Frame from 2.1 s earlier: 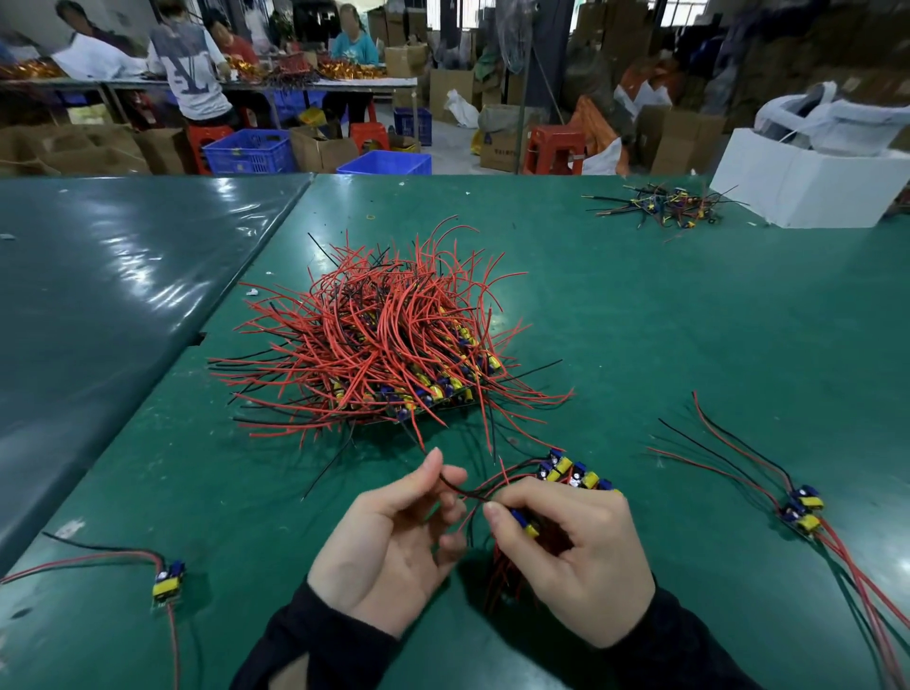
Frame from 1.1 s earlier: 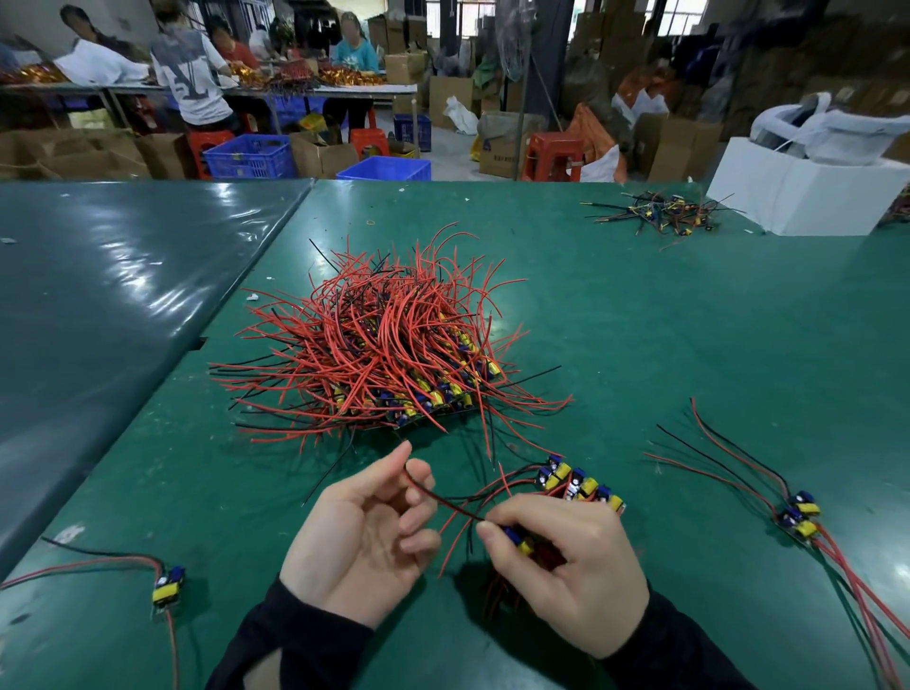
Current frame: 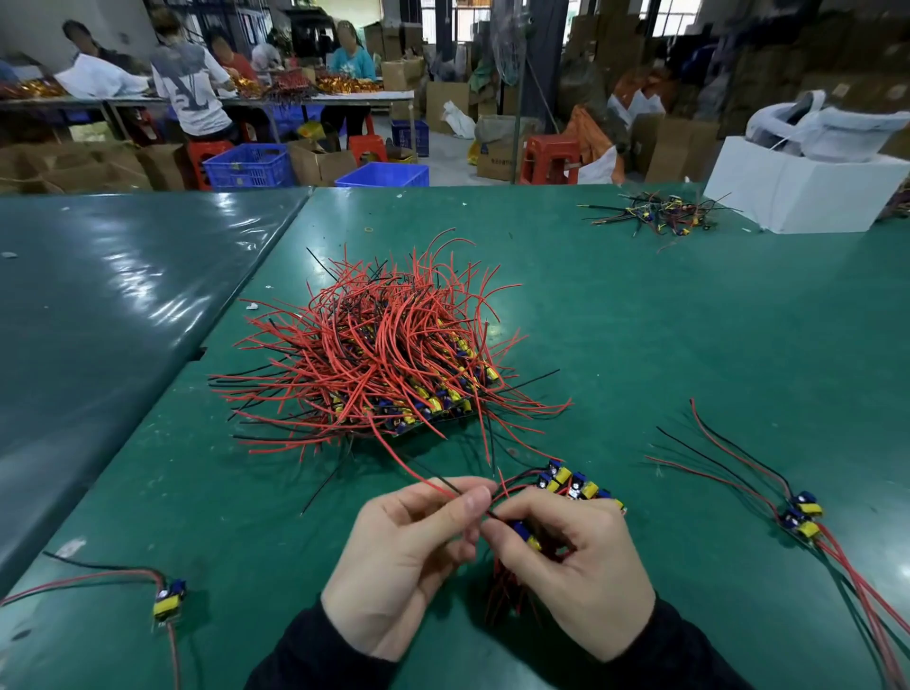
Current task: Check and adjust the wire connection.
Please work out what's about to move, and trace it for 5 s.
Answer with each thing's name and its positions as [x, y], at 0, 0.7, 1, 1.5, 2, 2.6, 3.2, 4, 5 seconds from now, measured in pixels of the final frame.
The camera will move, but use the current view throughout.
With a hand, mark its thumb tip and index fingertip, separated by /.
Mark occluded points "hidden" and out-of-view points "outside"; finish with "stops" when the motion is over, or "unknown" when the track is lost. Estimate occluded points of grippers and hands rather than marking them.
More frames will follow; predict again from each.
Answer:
small blue and yellow circuit module with red and black wires: [523, 534] [510, 553] [511, 561] [461, 497] [476, 524] [457, 483] [693, 391] [726, 478] [726, 478]
strip of joined circuit modules with red wires: [576, 485] [576, 485] [576, 485] [576, 485] [576, 485] [576, 485] [576, 485] [578, 489] [452, 504]
left hand: [485, 509]/[500, 497] [402, 448]/[433, 461] [341, 424]/[386, 426] [428, 460]/[457, 460] [425, 452]/[456, 462] [476, 502]/[473, 466] [523, 547]/[534, 495] [413, 436]/[474, 477] [469, 504]/[461, 503]
right hand: [481, 520]/[488, 539] [466, 555]/[479, 563] [465, 559]/[479, 573] [469, 528]/[479, 543] [502, 570]/[511, 599] [502, 557]/[509, 591] [757, 468]/[738, 499] [547, 518]/[602, 499] [486, 532]/[486, 527]

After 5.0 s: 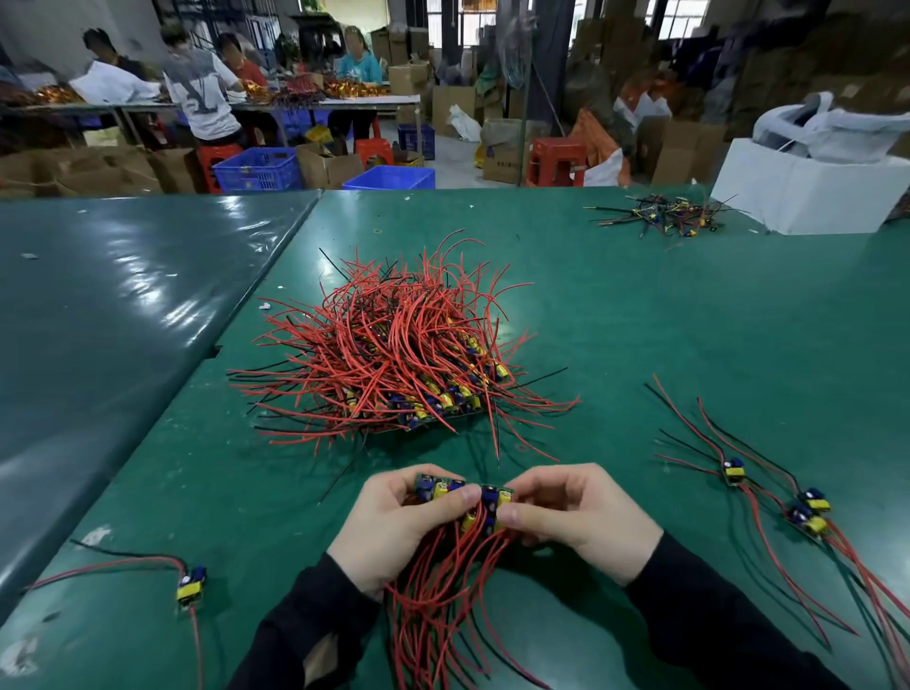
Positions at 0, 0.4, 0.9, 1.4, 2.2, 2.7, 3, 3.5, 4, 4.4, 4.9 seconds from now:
strip of joined circuit modules with red wires: [464, 497] [463, 501] [465, 506] [416, 490] hidden hidden hidden [448, 507] stops
small blue and yellow circuit module with red and black wires: hidden hidden hidden [506, 479] hidden hidden hidden hidden [417, 476] [448, 509] [472, 489]
small blue and yellow circuit module with red and black wires: hidden hidden hidden [502, 503] [500, 526] [498, 544] [491, 551] [555, 590] [584, 555] stops
left hand: [480, 497]/[472, 497] [477, 503]/[478, 506] [476, 506]/[480, 515] [452, 504]/[415, 449] [510, 500]/[476, 522] [507, 495]/[501, 553] [509, 495]/[505, 558] [476, 470]/[425, 514] [428, 428]/[414, 498] [462, 458]/[431, 535] [490, 518]/[482, 521]
right hand: [497, 524]/[496, 519] [499, 525]/[494, 515] [492, 524]/[489, 512] [513, 510]/[493, 479] [475, 546]/[485, 551] [483, 544]/[502, 560] [482, 553]/[501, 574] [532, 596]/[579, 617] [559, 501]/[583, 483] [462, 517]/[455, 497] [494, 494]/[485, 479]

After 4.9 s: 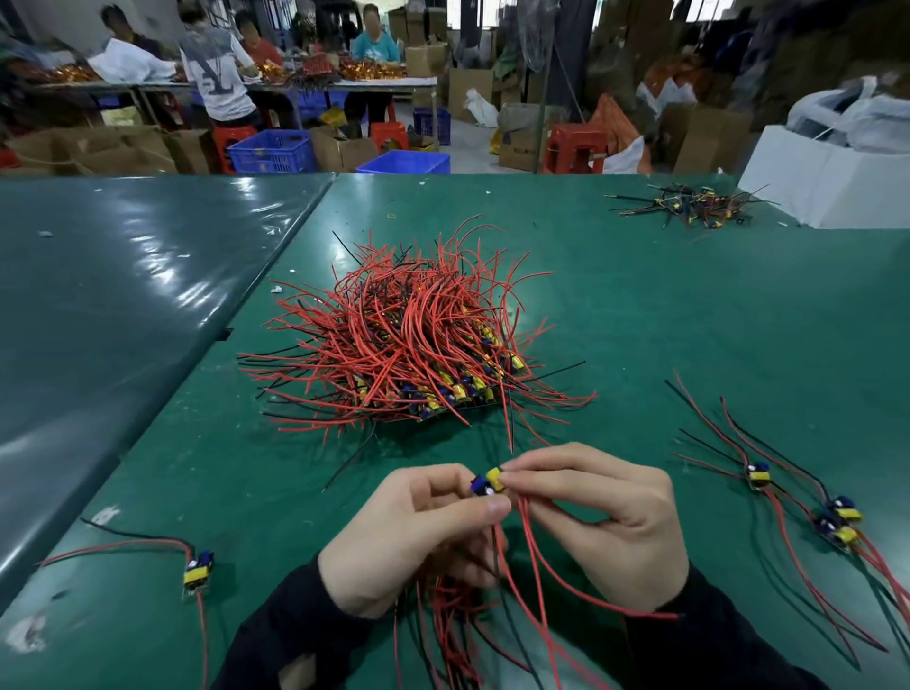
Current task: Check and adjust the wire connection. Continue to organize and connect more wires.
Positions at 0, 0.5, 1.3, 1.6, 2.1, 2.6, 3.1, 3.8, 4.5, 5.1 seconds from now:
small blue and yellow circuit module with red and black wires: [488, 484] [507, 492] [517, 510] [518, 517] [527, 555] [518, 565] [519, 592] [503, 515] [494, 545] [496, 539]
left hand: [508, 515]/[497, 517] [509, 539]/[499, 513] [530, 535]/[510, 529] [533, 534]/[501, 532] [579, 550]/[535, 575] [545, 516]/[540, 549] [570, 550]/[545, 580] [504, 481]/[514, 455] [481, 478]/[485, 476] [445, 451]/[447, 449]
right hand: [510, 489]/[502, 474] [538, 451]/[516, 452] [514, 495]/[499, 488] [531, 482]/[514, 478] [566, 443]/[554, 449] [555, 448]/[537, 449] [601, 404]/[594, 406] [497, 517]/[492, 517] [474, 573]/[495, 560] [477, 570]/[498, 554]

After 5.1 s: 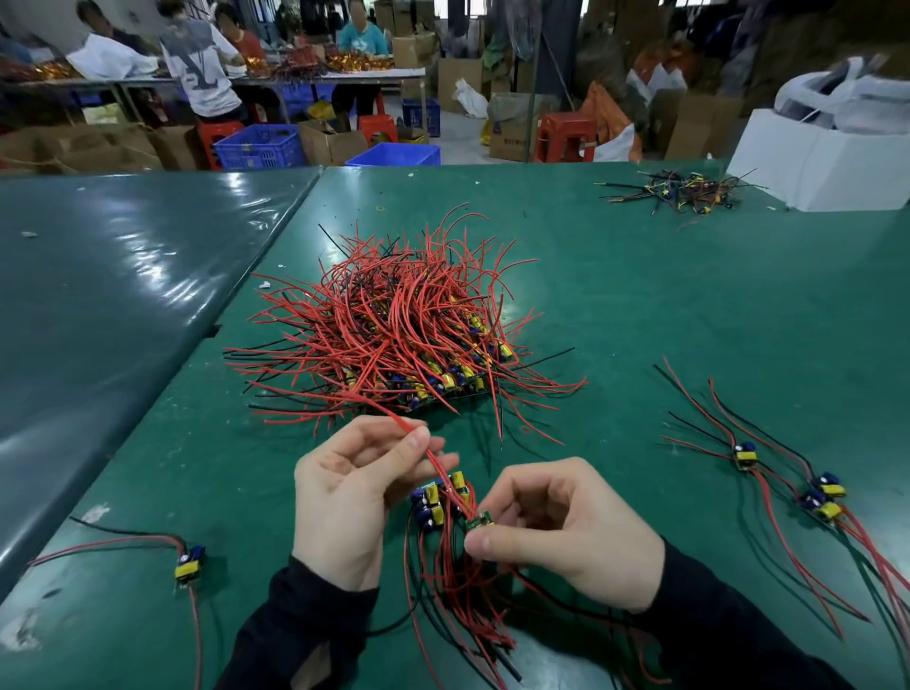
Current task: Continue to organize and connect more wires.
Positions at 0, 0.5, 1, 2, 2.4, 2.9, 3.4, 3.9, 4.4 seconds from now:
small blue and yellow circuit module with red and black wires: [481, 524] [504, 483] [567, 438] [496, 470] [498, 485] [492, 497] [492, 496] [484, 502] [488, 568]
left hand: [428, 438]/[431, 436] [350, 396]/[351, 393] [351, 420]/[418, 513] [488, 462]/[507, 444] [486, 479]/[496, 457] [475, 468]/[489, 476] [461, 440]/[457, 466] [465, 460]/[445, 484] [401, 415]/[400, 395]
right hand: [461, 554]/[483, 538] [505, 529]/[495, 489] [581, 435]/[580, 428] [483, 470]/[491, 486] [490, 481]/[497, 517] [471, 513]/[508, 521] [470, 509]/[506, 510] [464, 516]/[499, 520] [470, 590]/[508, 581]

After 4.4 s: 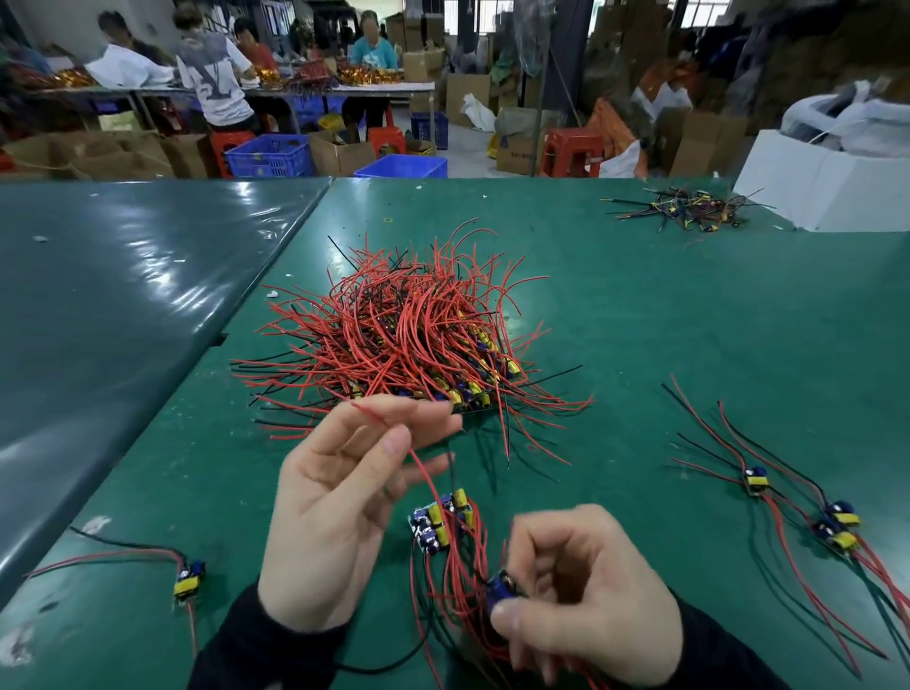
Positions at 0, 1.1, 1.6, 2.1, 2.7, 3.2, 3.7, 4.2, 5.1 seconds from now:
small blue and yellow circuit module with red and black wires: [502, 593] [509, 515] [503, 543] [507, 541] [524, 536] [525, 550] [529, 574] hidden hidden
left hand: [416, 434]/[415, 413] [482, 487]/[503, 467] [475, 496]/[468, 473] [489, 489]/[473, 459] [518, 518]/[500, 495] [484, 479]/[481, 478] [427, 448]/[431, 445] [435, 449]/[432, 447] [395, 426]/[397, 422]
right hand: [483, 615]/[522, 607] [503, 541]/[524, 548] [499, 556]/[522, 562] [489, 504]/[492, 522] [505, 506]/[507, 535] [489, 503]/[502, 548] [487, 524]/[501, 567] [480, 546]/[498, 588] [470, 566]/[486, 603]

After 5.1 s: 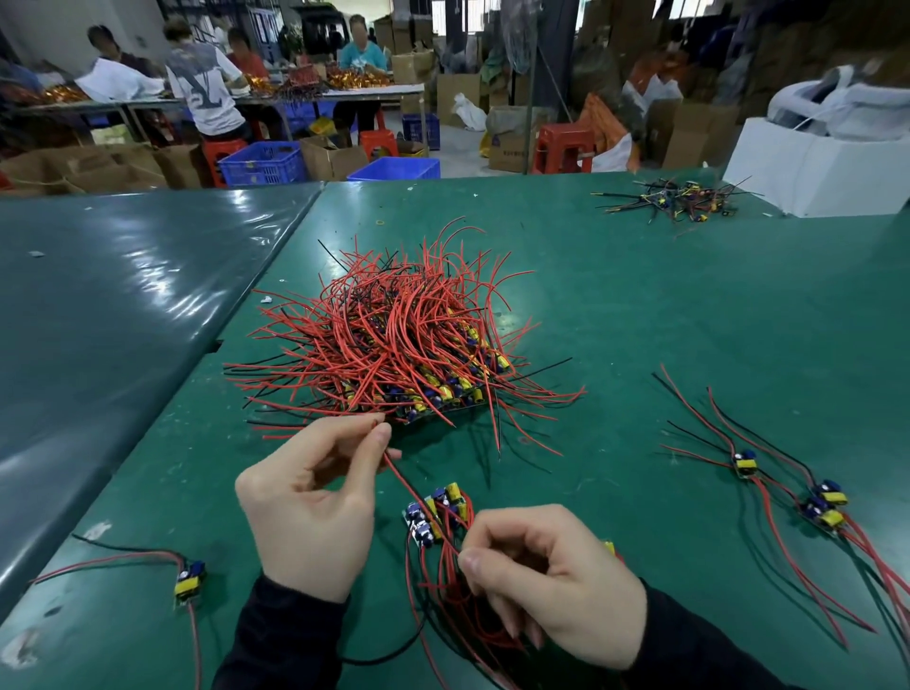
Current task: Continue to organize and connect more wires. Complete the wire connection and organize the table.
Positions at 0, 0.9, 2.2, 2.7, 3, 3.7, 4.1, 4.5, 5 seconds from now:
small blue and yellow circuit module with red and black wires: hidden [518, 537] hidden hidden [796, 441] [777, 497] stops
small blue and yellow circuit module with red and black wires: [609, 549] [609, 549] [609, 549] [609, 549] [609, 549] [609, 549] [572, 576] [567, 424] [545, 451]
left hand: [384, 421]/[384, 416] [486, 490]/[491, 490] [387, 422]/[412, 433] [374, 413]/[411, 429] [389, 410]/[461, 413] [423, 441]/[460, 456] [431, 449]/[459, 463] [462, 459]/[470, 457] [446, 461]/[503, 430]
right hand: [459, 553]/[475, 588] [484, 505]/[487, 536] [454, 528]/[462, 553] [519, 558]/[515, 552] [760, 415]/[768, 431] [799, 456]/[774, 437] [581, 590]/[558, 563] [560, 449]/[573, 423] [534, 487]/[545, 458]

